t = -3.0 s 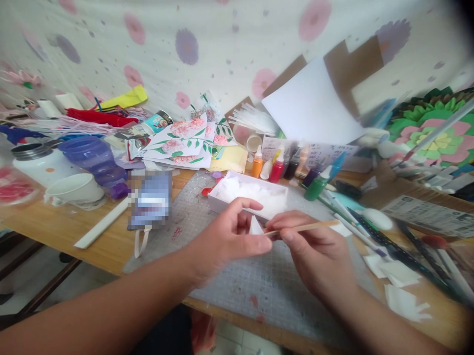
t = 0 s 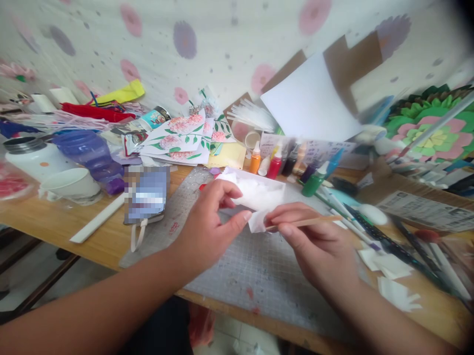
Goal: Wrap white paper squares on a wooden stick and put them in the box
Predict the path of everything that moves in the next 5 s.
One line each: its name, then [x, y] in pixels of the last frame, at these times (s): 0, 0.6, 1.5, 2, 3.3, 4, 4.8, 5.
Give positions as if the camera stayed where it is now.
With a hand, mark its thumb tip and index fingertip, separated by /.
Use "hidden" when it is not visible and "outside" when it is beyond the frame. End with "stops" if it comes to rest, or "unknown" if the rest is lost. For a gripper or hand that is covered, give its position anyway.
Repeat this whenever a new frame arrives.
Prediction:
thin wooden stick: [304, 222] [301, 212] [304, 226] [301, 232] [304, 221] [307, 222] stops
white paper square: [258, 221] [261, 220] [261, 216] [261, 222] [262, 230] [263, 226] stops
left hand: [251, 212]/[245, 203] [251, 218]/[249, 225] [258, 213]/[262, 222] [260, 218]/[262, 227] [261, 229]/[260, 233] [263, 224]/[261, 231] stops
right hand: [279, 227]/[274, 234] [282, 213]/[279, 221] [278, 226]/[272, 227] [277, 228]/[272, 226] [285, 225]/[282, 225] [286, 225]/[284, 227] [289, 226]/[287, 226] [285, 226]/[282, 228]

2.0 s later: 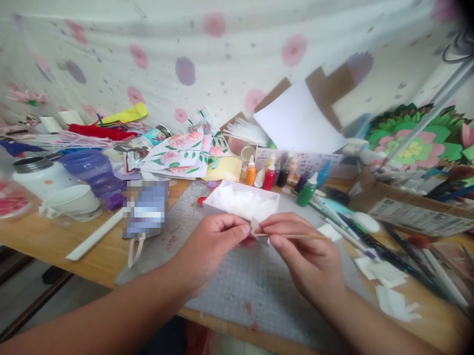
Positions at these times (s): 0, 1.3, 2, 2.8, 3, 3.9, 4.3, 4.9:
thin wooden stick: [291, 236] [294, 225] [296, 226] [296, 226] [297, 227] [292, 227] [293, 224] [292, 222]
left hand: [255, 225]/[257, 233] [255, 235]/[254, 239] [257, 231]/[256, 237] [257, 231]/[254, 237] [257, 230]/[254, 236] [256, 224]/[254, 230] stops
right hand: [270, 234]/[264, 231] [277, 230]/[274, 230] [278, 230]/[275, 232] [281, 231]/[277, 230] [277, 231]/[273, 232] [270, 228]/[263, 226] [273, 224]/[266, 223] [273, 223]/[266, 223]

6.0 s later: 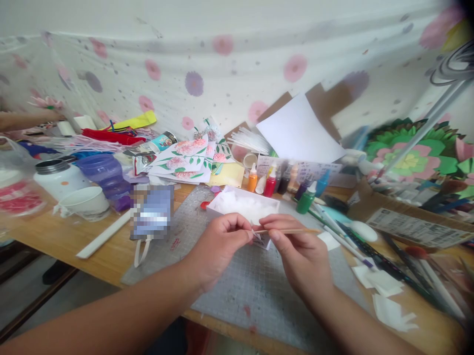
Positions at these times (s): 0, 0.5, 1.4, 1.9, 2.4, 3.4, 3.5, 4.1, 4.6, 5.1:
thin wooden stick: [287, 231] [289, 229] [303, 206] [309, 201] [313, 203] hidden hidden hidden [314, 208] [318, 234]
white paper square: [256, 234] [257, 235] [231, 208] hidden hidden hidden hidden hidden hidden hidden
white paper square: hidden hidden hidden hidden hidden hidden hidden hidden [279, 273] [237, 265]
small stack of white paper squares: [379, 280] [379, 280] [379, 280] [379, 280] [379, 280] [379, 280] [379, 280] [330, 262] [290, 248] [272, 265]
narrow white paper strip: hidden hidden hidden hidden hidden hidden hidden hidden [302, 285] [292, 292]
left hand: [256, 234]/[252, 237] [258, 234]/[253, 238] [232, 214]/[230, 218] [264, 237]/[267, 219] [234, 218]/[238, 210] outside outside outside outside [226, 305]/[237, 307]
right hand: [270, 232]/[265, 232] [273, 230]/[269, 230] [289, 204]/[284, 208] [295, 199]/[292, 202] [294, 198]/[296, 188] [409, 295]/[396, 294] [379, 282]/[369, 280] [350, 271]/[353, 277] [315, 224]/[307, 233] [324, 243]/[321, 242]

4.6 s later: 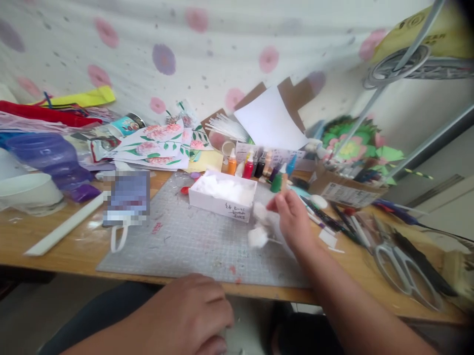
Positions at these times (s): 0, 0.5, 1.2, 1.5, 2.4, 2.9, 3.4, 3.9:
thin wooden stick: [284, 183] [287, 207] [274, 215] [267, 218] [312, 218] [213, 198] [233, 193] [238, 234]
white paper square: [292, 211] [292, 211] [292, 211] [293, 214] [299, 223] [199, 222] [199, 221] [192, 223]
white paper square: [257, 237] [220, 238] stops
white paper square: hidden hidden [196, 255] [191, 238] stops
small stack of white paper squares: [265, 217] [251, 232] [251, 232] [251, 232] [251, 232] hidden hidden hidden
narrow white paper strip: [275, 241] [267, 248] [267, 248] [267, 248] [267, 248] [267, 248] hidden hidden
left hand: [217, 345]/outside [213, 268]/[223, 269] [198, 242]/[193, 247] [201, 222]/[200, 218] [216, 238]/[223, 227] [209, 230]/[210, 218] [202, 220]/[198, 219] [203, 221]/[201, 231]
right hand: [284, 196]/[278, 205] [291, 213]/[289, 214] unknown

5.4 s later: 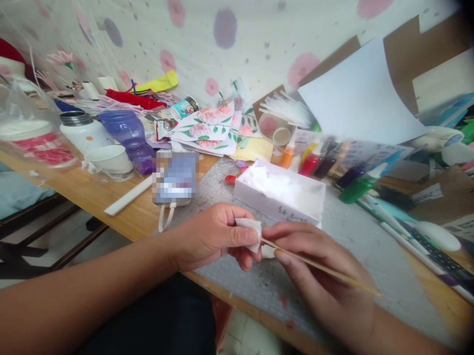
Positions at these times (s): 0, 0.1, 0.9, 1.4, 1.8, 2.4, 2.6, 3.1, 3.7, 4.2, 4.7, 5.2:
thin wooden stick: [320, 266] [320, 267] [311, 251] [303, 237] [320, 253] [323, 251] [322, 251] [322, 248] [375, 211] [329, 229] [344, 250] [364, 260]
white paper square: [250, 234] [249, 235] [249, 237] [251, 237] [261, 219] [274, 228] [274, 228] [272, 232] [250, 210] [267, 232] [267, 216] [268, 250]
left hand: [266, 238]/[257, 245] [267, 238]/[257, 243] [245, 206]/[237, 212] [240, 241]/[246, 241] [241, 216]/[246, 224] [250, 222]/[258, 232] [250, 222]/[258, 232] [260, 235]/[263, 229] [241, 201]/[236, 211] [260, 218]/[255, 225] [268, 216]/[261, 217] [268, 240]/[262, 243]
right hand: [279, 255]/[272, 252] [279, 255]/[272, 252] [278, 244]/[270, 242] [277, 232]/[274, 233] [285, 243]/[281, 243] [285, 240]/[279, 240] [283, 240]/[277, 238] [287, 239]/[283, 240] [322, 199]/[322, 198] [290, 227]/[287, 234] [298, 242]/[297, 244] [311, 250]/[311, 247]

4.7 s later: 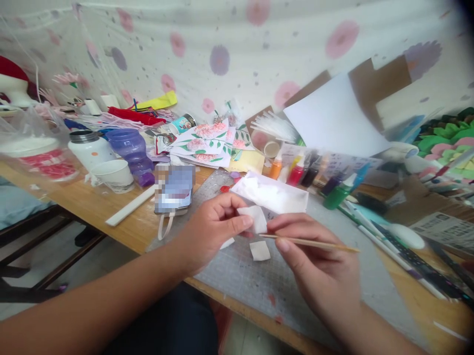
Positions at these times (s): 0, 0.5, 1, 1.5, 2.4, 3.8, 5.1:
thin wooden stick: [310, 243] [321, 248] [316, 253] [311, 253] [302, 251] [322, 209] [272, 245]
white paper square: [253, 219] [254, 246] [251, 252] [250, 254] [247, 247] [264, 197] hidden
left hand: [256, 220]/[250, 221] [256, 240]/[251, 242] [256, 246]/[252, 250] [256, 249]/[252, 252] [255, 249]/[249, 237] [258, 196]/[255, 209] [240, 238]/[245, 241]
right hand: [279, 239]/[276, 239] [288, 245]/[285, 241] [279, 251]/[273, 249] [276, 251]/[268, 252] [271, 248]/[264, 251] [299, 205]/[293, 207] [265, 254]/[263, 265]

